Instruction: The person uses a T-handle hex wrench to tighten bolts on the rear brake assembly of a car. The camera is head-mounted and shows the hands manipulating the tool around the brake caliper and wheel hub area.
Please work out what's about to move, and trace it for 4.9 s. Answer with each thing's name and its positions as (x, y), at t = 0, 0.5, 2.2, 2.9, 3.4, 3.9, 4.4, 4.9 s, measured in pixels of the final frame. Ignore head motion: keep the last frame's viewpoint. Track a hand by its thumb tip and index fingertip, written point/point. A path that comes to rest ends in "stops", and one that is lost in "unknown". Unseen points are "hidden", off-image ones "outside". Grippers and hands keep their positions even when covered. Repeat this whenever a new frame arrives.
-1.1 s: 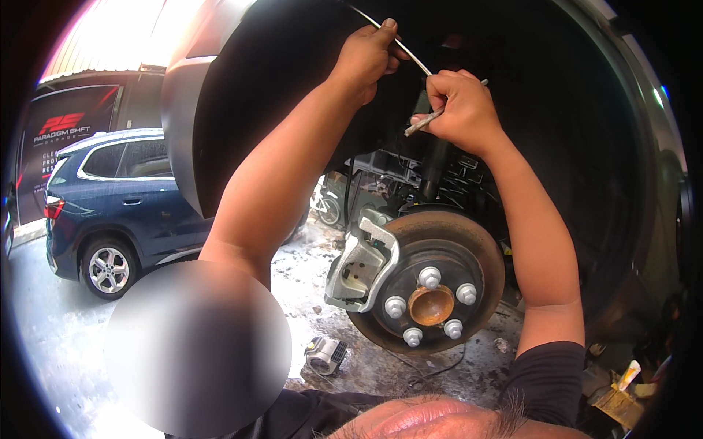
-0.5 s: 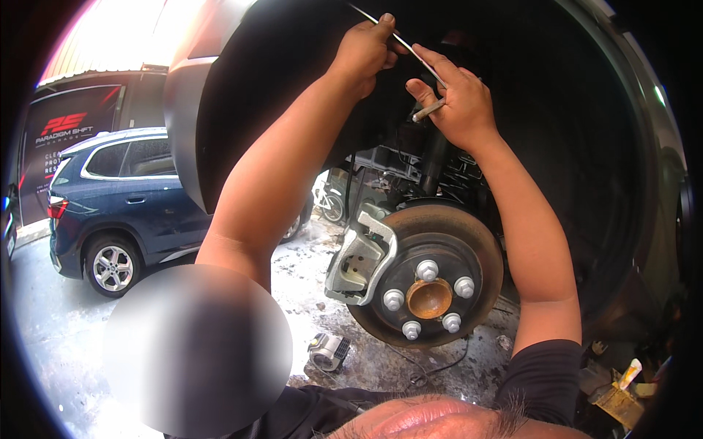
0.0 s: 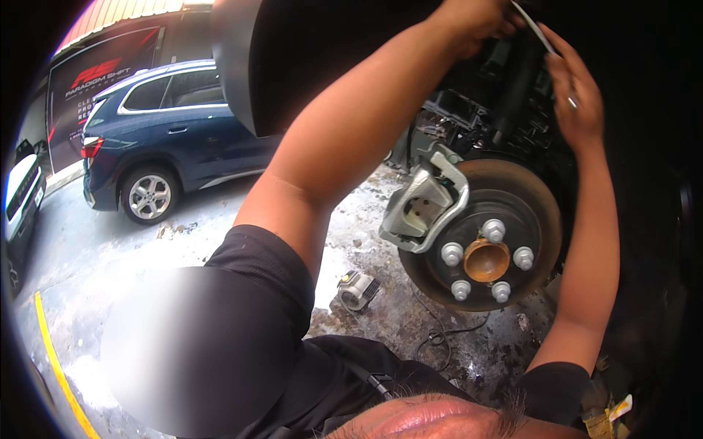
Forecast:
silver T-handle wrench: (529, 22) (636, 362) (542, 306) outside outside outside (512, 427) (537, 237)
left hand: outside/(510, 3) (379, 160)/(387, 153) (473, 367)/(465, 370) outside/(446, 433) (445, 413)/(428, 416) (439, 396)/(424, 406) (485, 373)/(465, 380) (476, 261)/(437, 250)
right hand: (552, 56)/(544, 31) (624, 369)/(643, 355) (575, 426)/(630, 379) unknown

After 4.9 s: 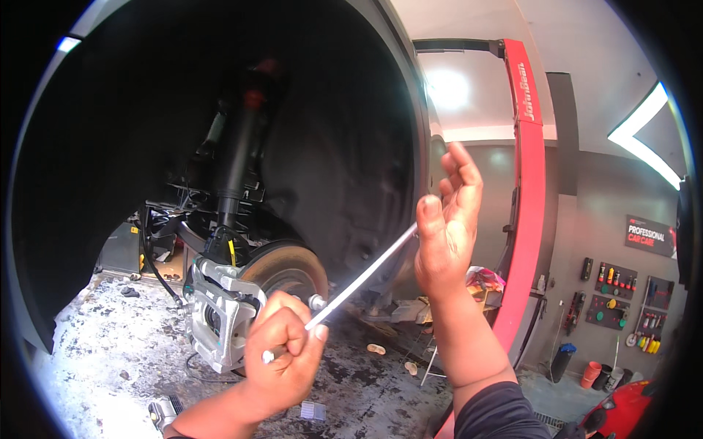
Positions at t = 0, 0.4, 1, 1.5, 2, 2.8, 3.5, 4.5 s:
silver T-handle wrench: (354, 286) (310, 145) (353, 130) (323, 139) (327, 156) (385, 229) (371, 327) (350, 282)
left hand: (322, 330)/(296, 348) (284, 198)/(288, 192) (321, 186)/(317, 182) (321, 200)/(301, 193) (311, 194)/(294, 187) (356, 291)/(355, 282) (366, 389)/(373, 376) (332, 300)/(324, 283)
right hand: (419, 197)/(457, 150) (346, 107)/(353, 111) (357, 111)/(364, 108) (349, 123)/(348, 125) (369, 213)/(370, 200) (379, 228)/(360, 234) (367, 333)/(362, 342) (349, 272)/(343, 281)

